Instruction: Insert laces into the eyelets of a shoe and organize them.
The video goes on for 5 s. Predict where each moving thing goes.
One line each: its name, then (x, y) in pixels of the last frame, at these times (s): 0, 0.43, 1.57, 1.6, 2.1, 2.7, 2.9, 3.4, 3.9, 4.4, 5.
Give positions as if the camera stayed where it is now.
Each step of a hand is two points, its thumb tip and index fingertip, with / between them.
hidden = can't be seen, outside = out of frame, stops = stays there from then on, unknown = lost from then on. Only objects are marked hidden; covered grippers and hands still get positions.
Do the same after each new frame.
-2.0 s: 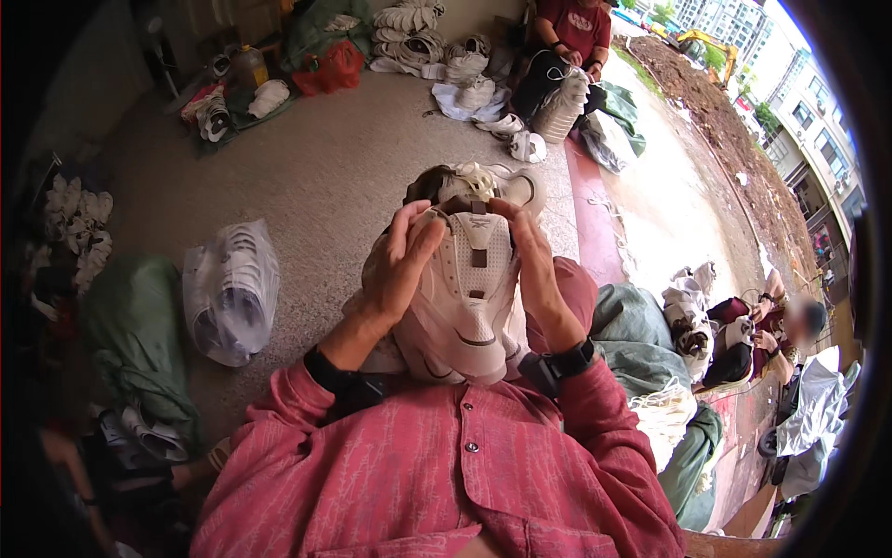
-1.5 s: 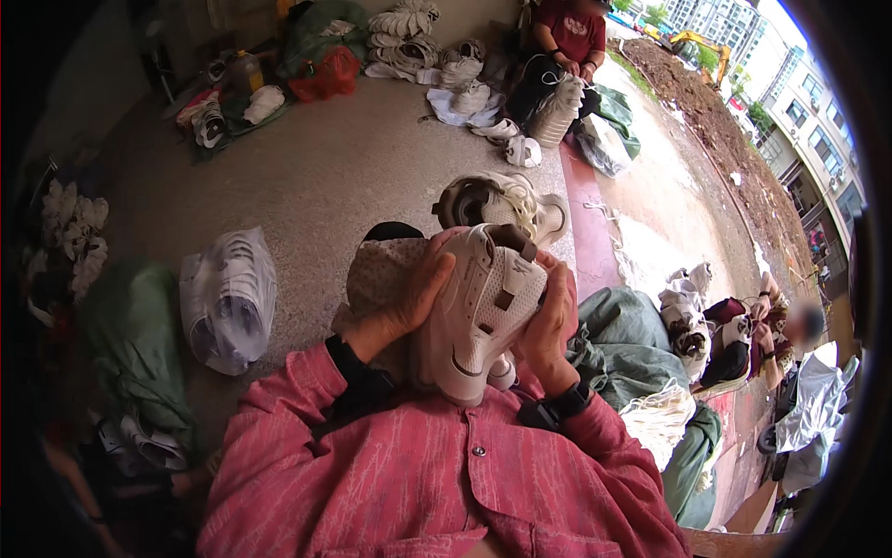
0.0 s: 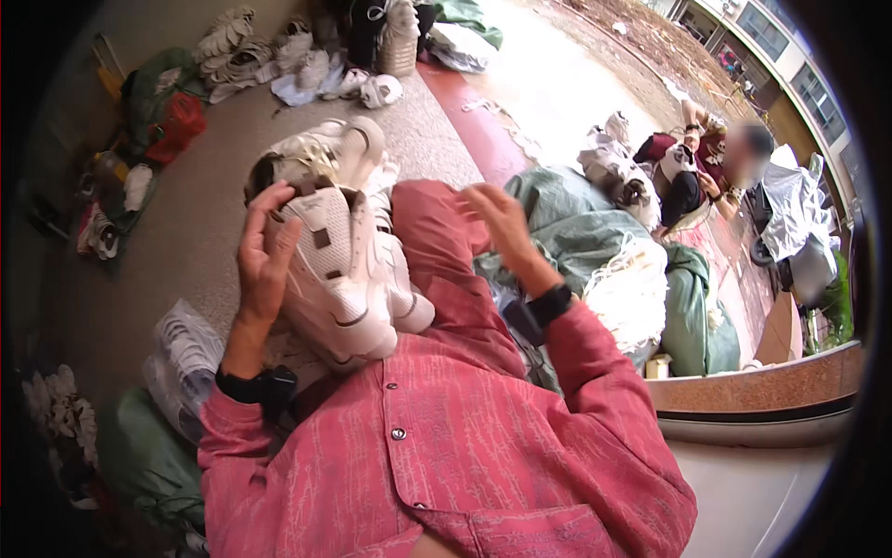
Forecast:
bundle of cream shoelaces: (627, 290) (623, 300) (625, 294) (625, 294) (556, 277) (428, 255) (445, 268) (518, 242) (652, 271) (561, 326) (561, 326)
single flat cream shoelace: hidden hidden hidden hidden hidden hidden hidden (311, 176) (87, 334) (215, 301) (312, 196)
left hand: (294, 222)/(291, 194) (350, 253)/(350, 212) unknown
right hand: (468, 192)/(459, 195) (563, 301)/(563, 296) (556, 293)/(560, 294) (556, 293)/(560, 294) (513, 246)/(519, 254) (407, 220)/(405, 230) (414, 251)/(410, 235) (534, 236)/(546, 198) (738, 239)/(760, 237) (548, 339)/(540, 296) (494, 91)/(465, 128)

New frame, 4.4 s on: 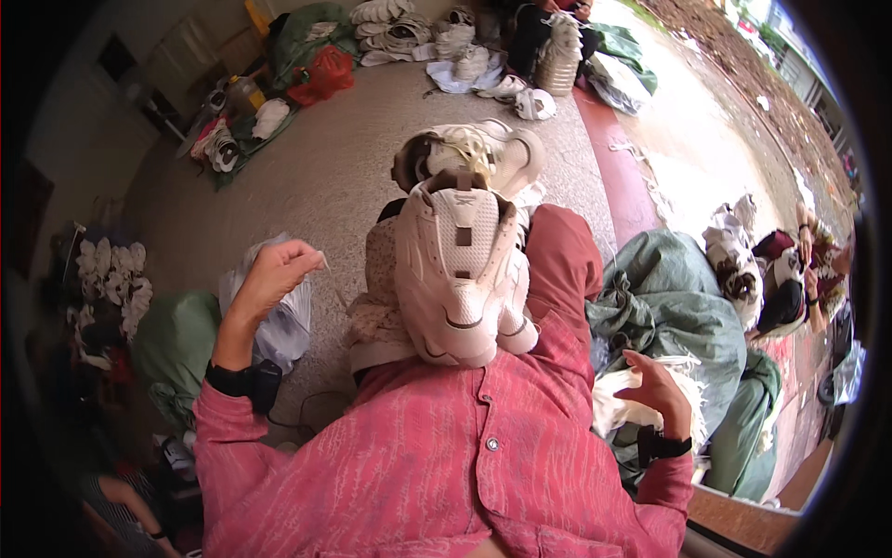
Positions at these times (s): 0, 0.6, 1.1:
single flat cream shoelace: (322, 261) (483, 214) (490, 237)
left hand: (315, 255)/(313, 268) (339, 281)/(335, 304) (151, 257)/(161, 250)
right hand: (619, 398)/(626, 354) (670, 166)/(634, 191) (816, 243)/(819, 247)

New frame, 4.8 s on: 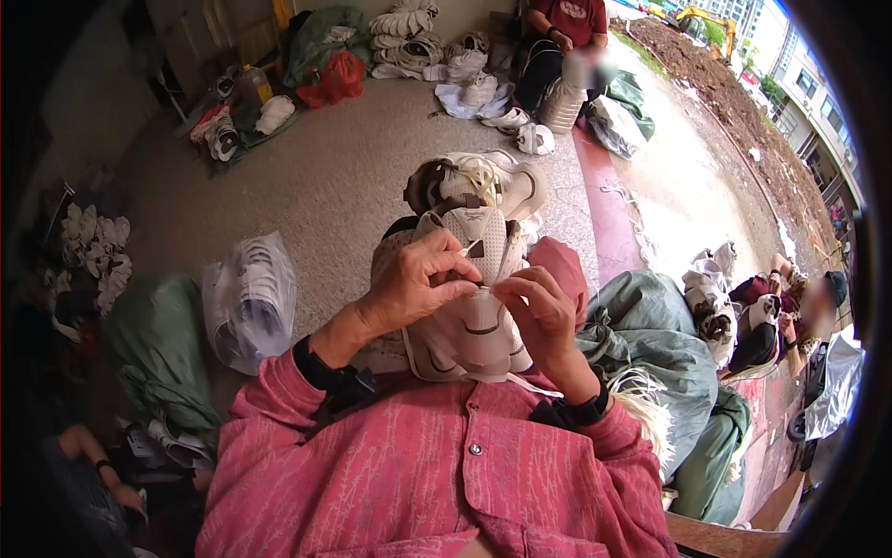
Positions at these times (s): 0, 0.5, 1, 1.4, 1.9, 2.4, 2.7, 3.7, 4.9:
right hand: (504, 296)/(503, 285) (500, 297)/(501, 287) (497, 299)/(492, 286) (503, 296)/(493, 281) (499, 290)/(487, 274) (494, 295)/(489, 279) (531, 312)/(535, 305) (761, 356)/(765, 335) (508, 300)/(508, 293)

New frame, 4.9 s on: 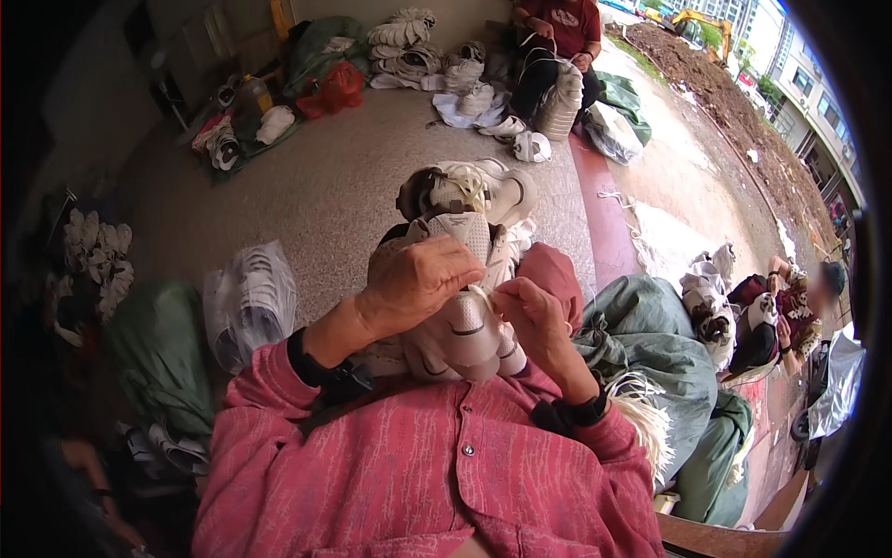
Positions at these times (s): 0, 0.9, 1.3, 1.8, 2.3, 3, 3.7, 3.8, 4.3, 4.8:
single flat cream shoelace: (477, 290) (481, 284) (482, 286) (477, 287) (454, 291) (457, 290) (446, 300) (447, 296) (442, 296) (495, 222)
left hand: (473, 276)/(477, 270) (483, 281)/(475, 278) (477, 281)/(479, 272) (475, 272)/(476, 260) (421, 294)/(427, 305) (436, 291)/(424, 297) (437, 300)/(436, 271) (432, 300)/(435, 272) (437, 296)/(425, 278) (456, 270)/(456, 241)
right hand: (498, 303)/(499, 297) (487, 290)/(493, 259) (491, 302)/(499, 284) (489, 303)/(502, 283) (480, 284)/(492, 272) (484, 285)/(480, 282) (486, 249)/(478, 239) (471, 262)/(461, 253) (458, 278)/(446, 277) (514, 174)/(511, 175)

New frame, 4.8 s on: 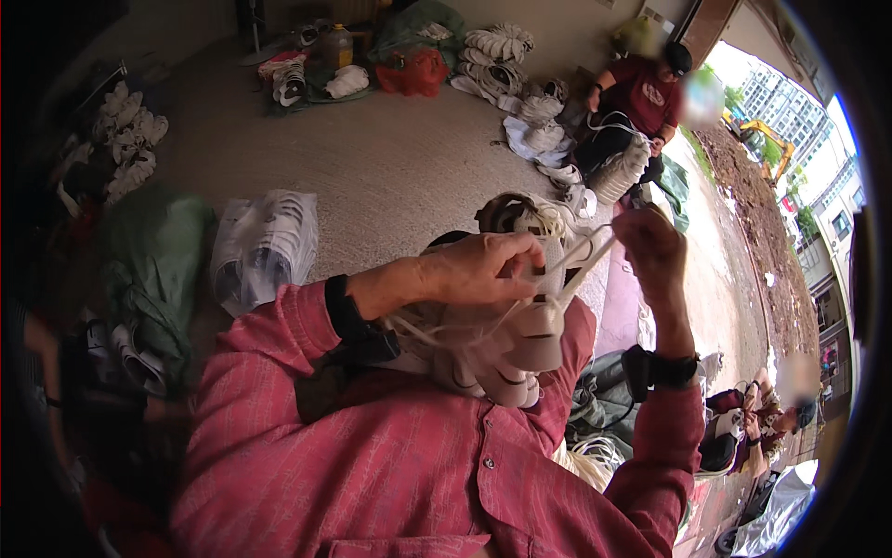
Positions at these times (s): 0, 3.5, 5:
left hand: (529, 303)/(535, 276) (499, 330)/(503, 324) (521, 391)/(532, 380)

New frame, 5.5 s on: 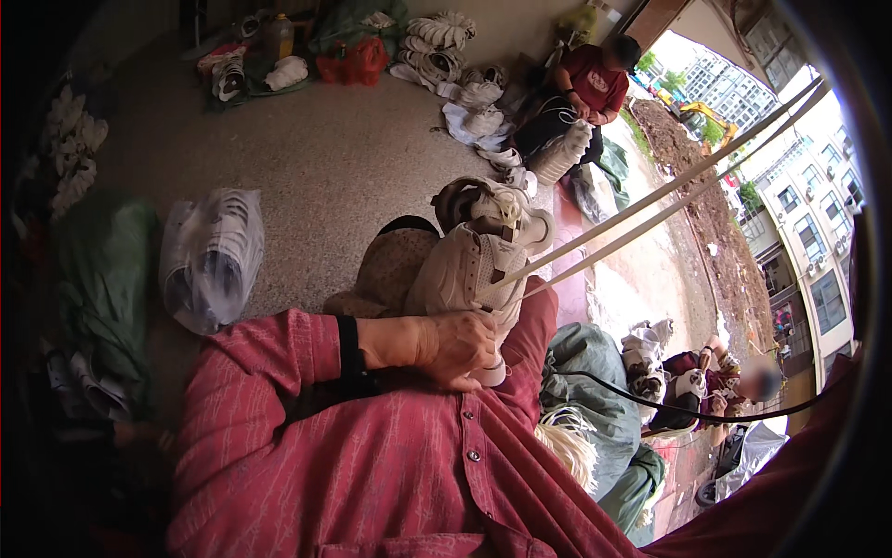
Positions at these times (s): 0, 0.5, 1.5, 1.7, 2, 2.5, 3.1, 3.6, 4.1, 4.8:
white mesh sneaker upper with brown tabs: (471, 296) (503, 308) stops
single flat cream shoelace: hidden (501, 283) (490, 293) (507, 300) (551, 332) (612, 399) (519, 297) (460, 291) (495, 302) (492, 306)
left hand: (474, 387)/(480, 365) (489, 271)/(497, 256) (270, 115)/(301, 151) (472, 7)/(495, 104) (775, 345)/(738, 350) (743, 394)/(715, 407) (207, 143)/(238, 157) (367, 253)/(379, 233) (500, 291)/(506, 281) (494, 292)/(499, 288)

